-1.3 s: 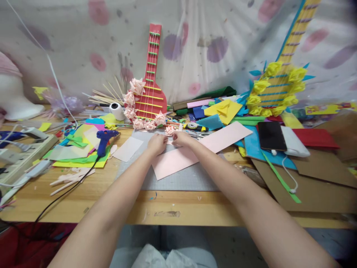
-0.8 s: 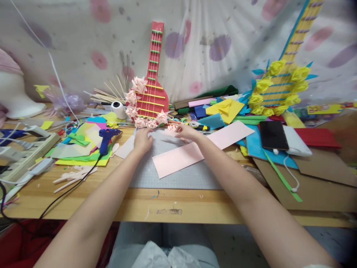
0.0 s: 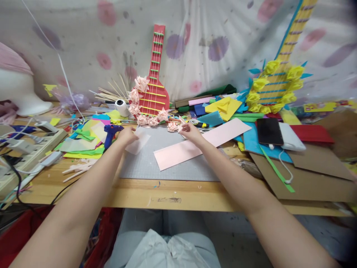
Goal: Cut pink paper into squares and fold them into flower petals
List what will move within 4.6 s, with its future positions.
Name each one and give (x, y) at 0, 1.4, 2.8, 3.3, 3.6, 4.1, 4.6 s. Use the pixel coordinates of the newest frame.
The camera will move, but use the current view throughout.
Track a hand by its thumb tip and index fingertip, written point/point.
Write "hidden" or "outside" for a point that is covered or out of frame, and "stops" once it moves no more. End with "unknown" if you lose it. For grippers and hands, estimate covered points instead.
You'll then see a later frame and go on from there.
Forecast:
pale pink paper template square: (138, 142) (168, 156) (165, 147) (163, 147) stops
left hand: (139, 139)/(136, 132) (164, 154)/(165, 150) (155, 137)/(156, 141) (158, 147)/(158, 146) (157, 147)/(158, 146) (156, 147)/(156, 147) (155, 147)/(155, 147)
right hand: (179, 132)/(181, 127) (178, 151)/(180, 143) (169, 141)/(165, 137) (168, 142)/(164, 137) (167, 142)/(164, 138) (166, 142)/(163, 138) (162, 133)/(167, 138)

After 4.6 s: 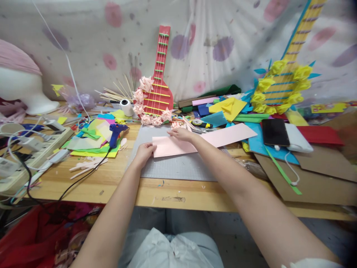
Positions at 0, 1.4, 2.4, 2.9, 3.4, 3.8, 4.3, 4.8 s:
long pink paper strip: (205, 140) (203, 141) (197, 142) (193, 137) (187, 127) stops
pale pink paper template square: (165, 147) (163, 146) (160, 146) (155, 144) (160, 139) stops
white-handled scissors: hidden hidden hidden hidden (207, 136) (206, 134) (221, 142) (200, 140)
left hand: (159, 146)/(158, 147) (157, 146)/(157, 145) (155, 144)/(155, 144) (150, 143)/(150, 144) (155, 141)/(156, 141) (156, 141)/(156, 141) stops
right hand: (166, 133)/(170, 138) (163, 131)/(165, 136) (200, 130)/(198, 130) (203, 129)/(202, 129) (199, 114)/(199, 111) (212, 137)/(210, 136) (231, 145)/(232, 143) (198, 139)/(200, 150)

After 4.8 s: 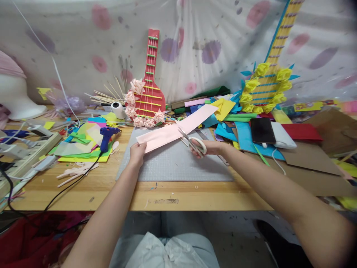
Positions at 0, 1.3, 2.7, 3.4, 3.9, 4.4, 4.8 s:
white-handled scissors: (191, 141) (180, 147) (180, 150) (182, 150) (178, 146) stops
right hand: (190, 140)/(193, 151) (176, 142)/(179, 158) (175, 150)/(181, 158) (177, 148)/(182, 159) (172, 142)/(176, 156) stops

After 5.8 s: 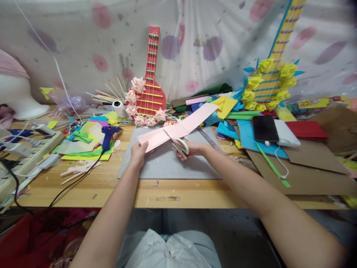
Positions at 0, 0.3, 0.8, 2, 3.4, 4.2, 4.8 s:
long pink paper strip: (180, 128) (179, 128) (179, 128) (179, 127) (190, 121) stops
pale pink paper template square: (153, 139) (153, 139) (152, 139) (152, 139) (154, 139) (156, 146) (151, 152)
cut pink paper square: hidden hidden hidden hidden (143, 134) (155, 140) (150, 150)
white-handled scissors: (177, 143) (174, 141) (173, 140) (173, 140) (173, 153) stops
right hand: (172, 139)/(176, 153) (170, 137)/(173, 150) (170, 136)/(173, 150) (169, 137)/(174, 149) (166, 147)/(169, 143) (164, 142)/(167, 138) (159, 150)/(159, 148)

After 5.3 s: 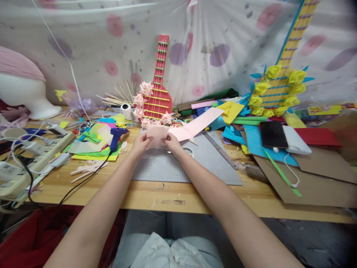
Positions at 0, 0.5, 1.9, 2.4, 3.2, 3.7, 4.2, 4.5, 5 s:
long pink paper strip: (197, 125) (197, 125) (197, 125) (197, 125) (197, 125) (204, 129) stops
pale pink paper template square: (157, 136) (153, 137) (173, 150) (184, 140) (209, 124) (178, 142) (174, 145) stops
cut pink paper square: (157, 137) (153, 138) (172, 150) (175, 140) (183, 138) (165, 145) hidden hidden hidden
left hand: (155, 138)/(154, 135) (152, 140)/(151, 139) (171, 151)/(171, 150) (173, 132)/(172, 137) (181, 143)/(182, 136) (168, 148)/(170, 145) (163, 143)/(167, 144) (167, 146)/(168, 146) (167, 147)/(168, 146)
right hand: (161, 140)/(161, 136) (161, 142)/(161, 138) (178, 137)/(179, 134) (191, 134)/(193, 131) (212, 126)/(216, 124) (185, 138)/(189, 135) (179, 140)/(184, 137) stops

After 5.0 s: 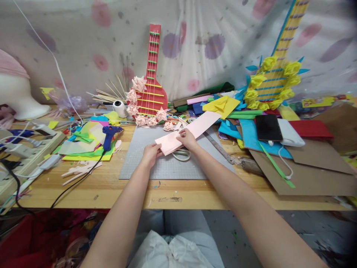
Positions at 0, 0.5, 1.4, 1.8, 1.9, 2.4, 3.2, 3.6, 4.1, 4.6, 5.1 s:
long pink paper strip: (198, 125) (198, 125) (198, 125) (198, 125) (198, 125) (198, 125) (198, 126) (197, 125) (201, 127) (189, 136) (183, 141)
pale pink paper template square: (170, 142) (170, 142) (170, 143) (170, 143) (170, 143) (170, 143) (169, 144) (169, 143) (172, 141) (164, 143) (156, 145)
left hand: (163, 145)/(164, 144) (163, 145)/(164, 143) (162, 146)/(164, 144) (162, 146)/(164, 144) (162, 146)/(164, 144) (162, 146)/(164, 144) (163, 146)/(164, 144) (163, 146)/(164, 144) (162, 140)/(164, 136) (156, 142)/(156, 135) (145, 144)/(146, 137)
right hand: (176, 138)/(179, 134) (177, 138)/(180, 134) (178, 139)/(179, 132) (178, 139)/(179, 132) (178, 139)/(178, 133) (178, 139)/(178, 134) (177, 139)/(178, 134) (178, 139)/(178, 131) (174, 133)/(172, 124) (165, 137)/(161, 132) (159, 142)/(161, 140)

